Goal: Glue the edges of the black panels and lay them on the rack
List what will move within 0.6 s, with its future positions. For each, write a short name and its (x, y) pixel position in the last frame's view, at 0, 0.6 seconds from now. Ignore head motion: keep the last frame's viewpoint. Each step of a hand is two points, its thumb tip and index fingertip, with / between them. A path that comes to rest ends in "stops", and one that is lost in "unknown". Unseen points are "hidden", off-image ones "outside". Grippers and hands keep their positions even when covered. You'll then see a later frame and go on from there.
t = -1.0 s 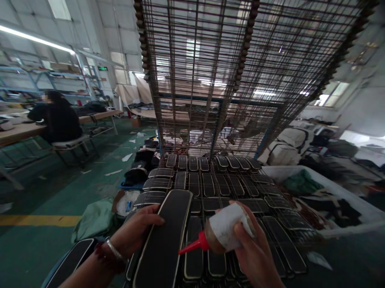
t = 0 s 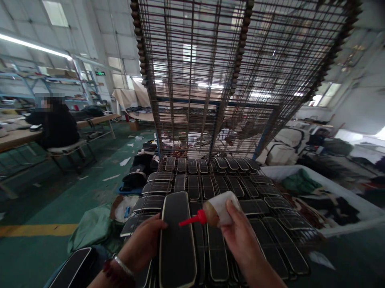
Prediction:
glue bottle with red nozzle: (219, 210) (242, 212)
black panel with white edge: (177, 238) (204, 236)
left hand: (172, 226)/(172, 216) (197, 230)/(202, 213)
right hand: (228, 202)/(224, 200) (251, 207)/(245, 191)

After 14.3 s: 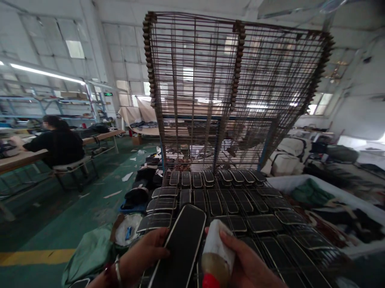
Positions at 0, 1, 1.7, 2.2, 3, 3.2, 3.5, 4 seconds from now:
glue bottle with red nozzle: (218, 254) (252, 215) (241, 235) (235, 249) (226, 258) (226, 223) (226, 218) (269, 216)
black panel with white edge: (179, 250) (186, 255) (181, 257) (174, 261) (171, 244) (189, 255) (202, 258) (232, 249)
left hand: (173, 260)/(185, 241) (170, 274)/(186, 247) (173, 262)/(182, 244) (172, 249)/(177, 235) (165, 238)/(162, 231) (182, 253)/(184, 235) (194, 260)/(197, 237) (227, 257)/(225, 233)
right hand: (222, 231)/(211, 232) (262, 207)/(260, 202) (250, 226)/(250, 217) (244, 239)/(240, 221) (238, 242)/(234, 233) (234, 214)/(232, 211) (233, 214)/(235, 202) (280, 218)/(272, 199)

